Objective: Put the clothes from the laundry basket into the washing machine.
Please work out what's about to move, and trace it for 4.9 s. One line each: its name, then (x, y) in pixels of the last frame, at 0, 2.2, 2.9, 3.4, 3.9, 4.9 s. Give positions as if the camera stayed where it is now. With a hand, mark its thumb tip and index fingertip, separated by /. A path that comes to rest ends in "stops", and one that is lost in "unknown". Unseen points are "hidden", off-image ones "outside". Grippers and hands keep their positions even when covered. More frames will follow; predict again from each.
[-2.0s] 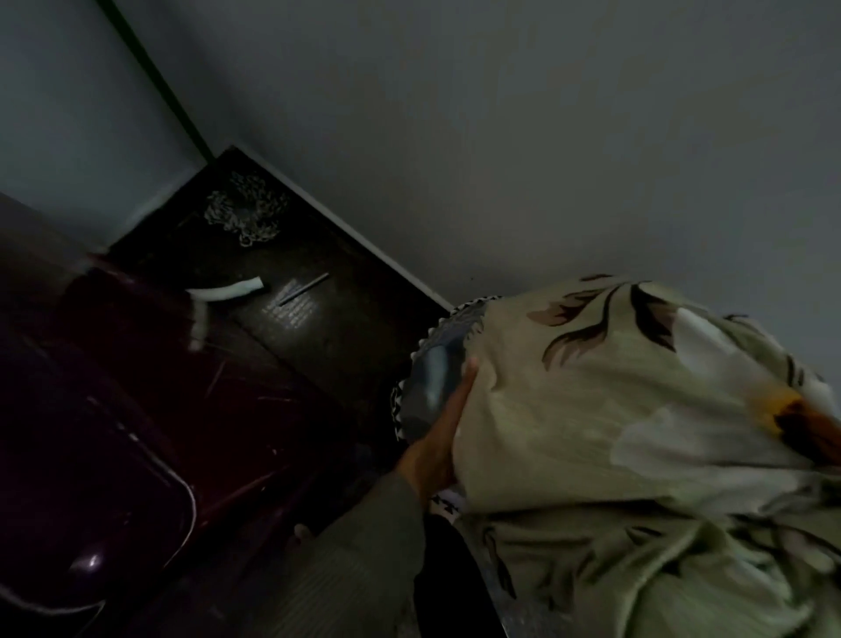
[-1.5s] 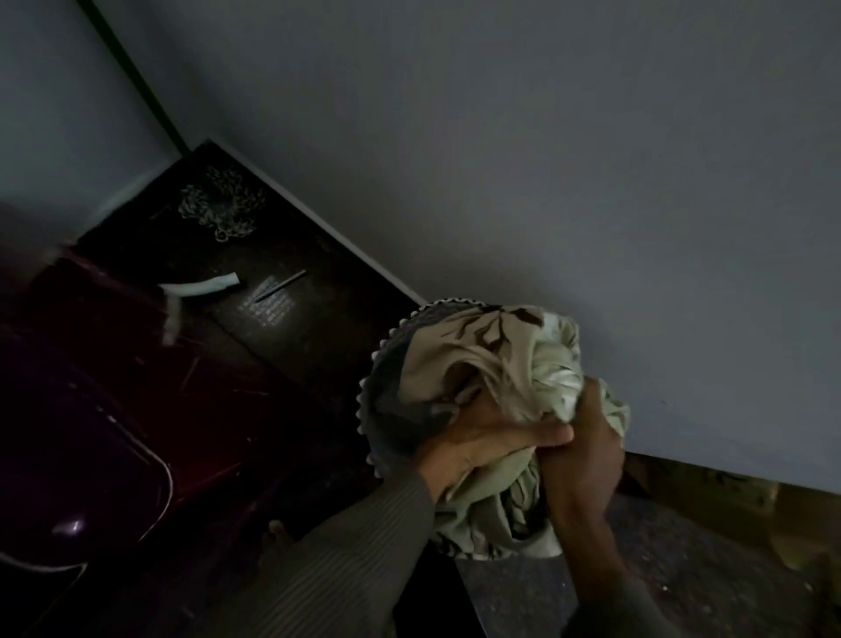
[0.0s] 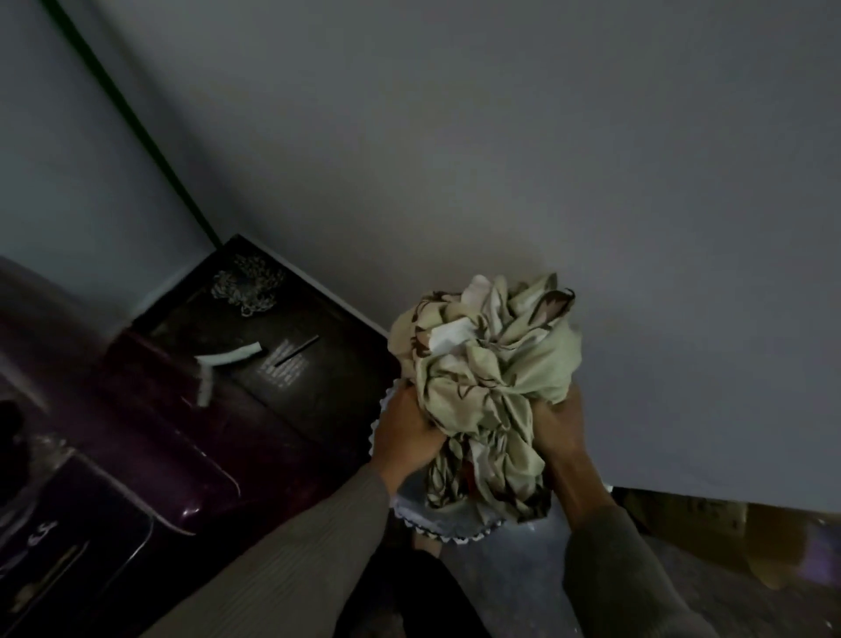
pale green floral bedsheet bundle: (486, 388) hidden hidden outside outside outside

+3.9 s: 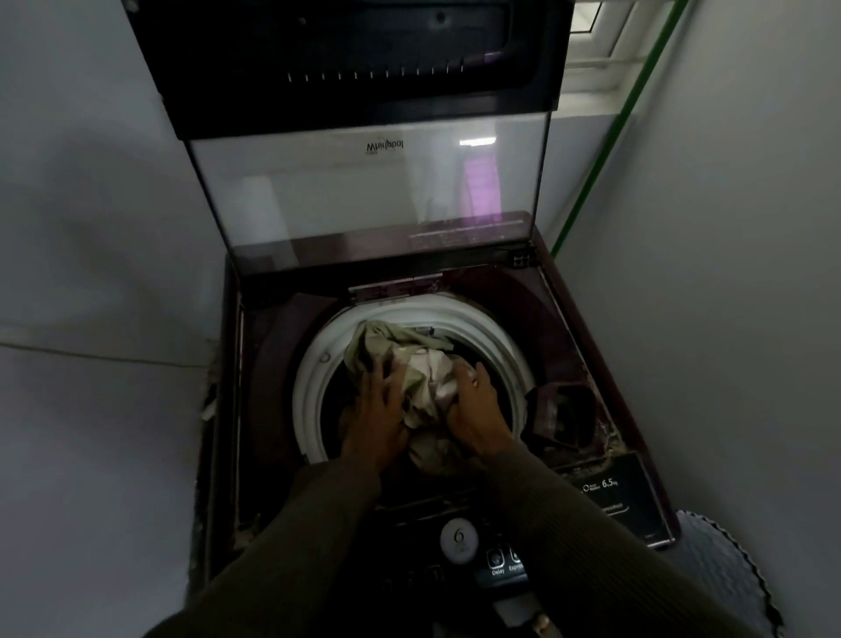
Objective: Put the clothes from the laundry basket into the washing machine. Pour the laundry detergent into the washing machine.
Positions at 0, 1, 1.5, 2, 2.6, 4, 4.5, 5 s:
pale green floral bedsheet bundle: (414, 388) (405, 440) stops
left hand: (427, 413)/(400, 358) (404, 419)/(381, 371) (320, 496)/(258, 458) outside outside outside outside outside
right hand: (448, 403)/(455, 362) (417, 409)/(430, 356) (348, 474)/(342, 395) outside/(226, 625) outside outside outside outside

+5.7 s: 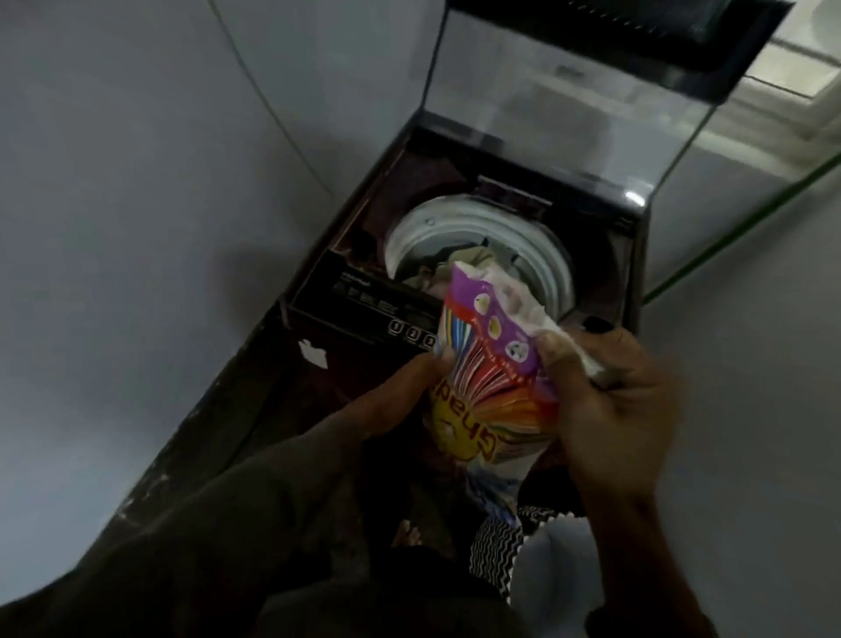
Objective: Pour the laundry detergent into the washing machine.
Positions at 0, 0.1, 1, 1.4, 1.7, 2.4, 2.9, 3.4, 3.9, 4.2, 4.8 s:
colourful Ghadi detergent packet: (493, 388) (540, 388) (569, 426) (572, 409) (584, 403) (600, 401) (603, 402) (605, 400) (608, 394) (610, 395) (615, 390)
left hand: (467, 343)/(483, 345) (514, 335)/(520, 341) (566, 348)/(583, 407) (558, 336)/(575, 398) (565, 333)/(578, 404) (558, 348)/(579, 411) (561, 345)/(581, 410) (563, 344)/(583, 410) (570, 334)/(589, 408) (569, 337)/(589, 408) (573, 334)/(594, 401)
right hand: (548, 326)/(537, 342) (601, 309)/(602, 310) (671, 339)/(663, 360) (676, 326)/(666, 338) (680, 309)/(677, 323) (678, 300)/(678, 313) (675, 303)/(675, 316) (675, 308)/(677, 320) (673, 308)/(680, 318) (669, 308)/(679, 315) (675, 303)/(685, 310)

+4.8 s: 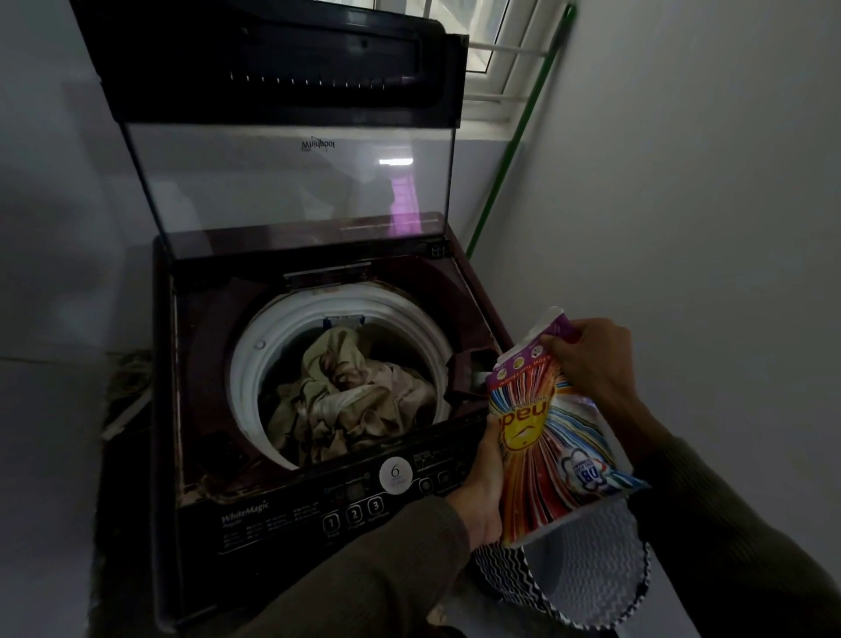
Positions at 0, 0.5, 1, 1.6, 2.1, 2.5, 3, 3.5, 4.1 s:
colourful Ghadi detergent packet: (549, 429) (546, 437) (550, 446) (550, 425) (493, 381) (381, 397) (306, 468) outside outside
left hand: (496, 411)/(542, 450) (495, 416)/(542, 457) (501, 411)/(537, 436) (485, 388)/(506, 394) (425, 384)/(417, 369) (325, 386)/(322, 357) (182, 460)/(178, 448) outside outside
right hand: (546, 333)/(551, 330) (551, 341)/(553, 345) (581, 354)/(585, 350) (614, 356)/(616, 352) (564, 336)/(551, 328) (428, 309)/(417, 311) (312, 349)/(299, 352) outside outside

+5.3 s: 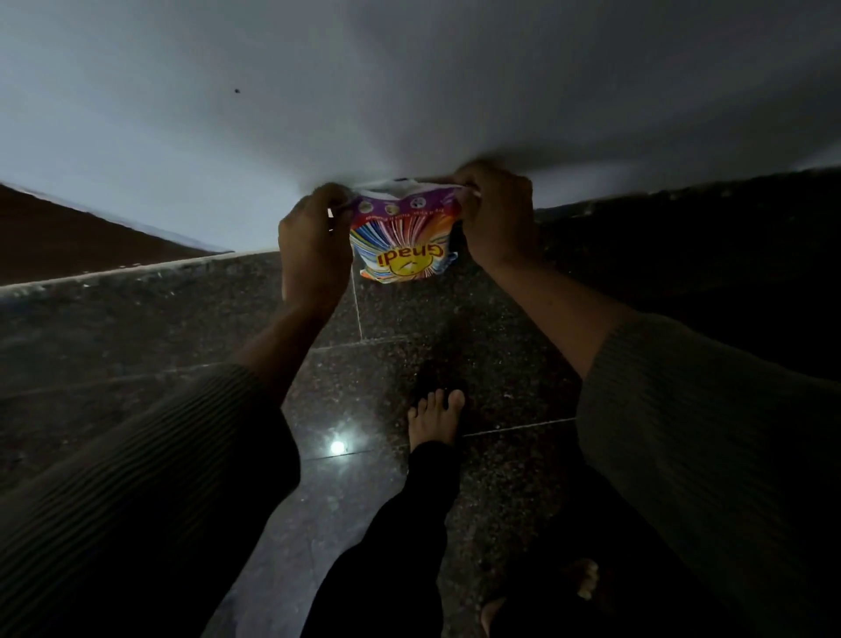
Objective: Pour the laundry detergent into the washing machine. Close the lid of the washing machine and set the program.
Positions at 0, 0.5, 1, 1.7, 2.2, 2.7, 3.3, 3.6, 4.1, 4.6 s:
left hand: (349, 212)/(348, 206) (565, 286)/(560, 218) unknown
right hand: (467, 194)/(460, 201) (604, 298)/(657, 229) unknown

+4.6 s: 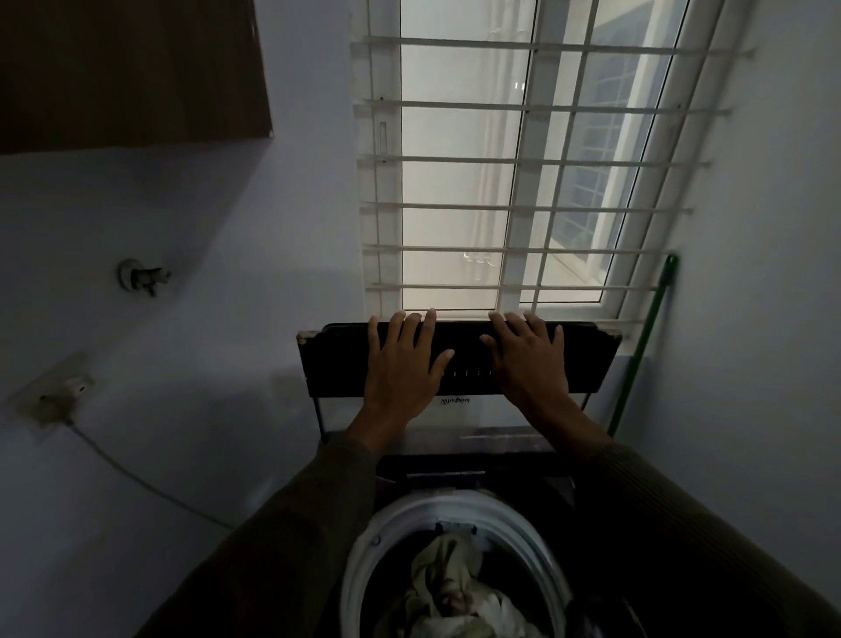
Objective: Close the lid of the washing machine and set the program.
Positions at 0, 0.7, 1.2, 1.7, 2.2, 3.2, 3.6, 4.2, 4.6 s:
washing machine lid with glass panel: (455, 396) (486, 520) (477, 568) (472, 587) (472, 591) (475, 600) stops
left hand: (447, 347)/(425, 314) (441, 537)/(439, 504) outside/(442, 628) outside outside outside outside (328, 623)/(308, 581) (156, 582)/(125, 544)
right hand: (485, 339)/(493, 316) (537, 542)/(525, 510) outside/(528, 631) outside outside outside outside (381, 629)/(406, 579) (274, 570)/(295, 505)

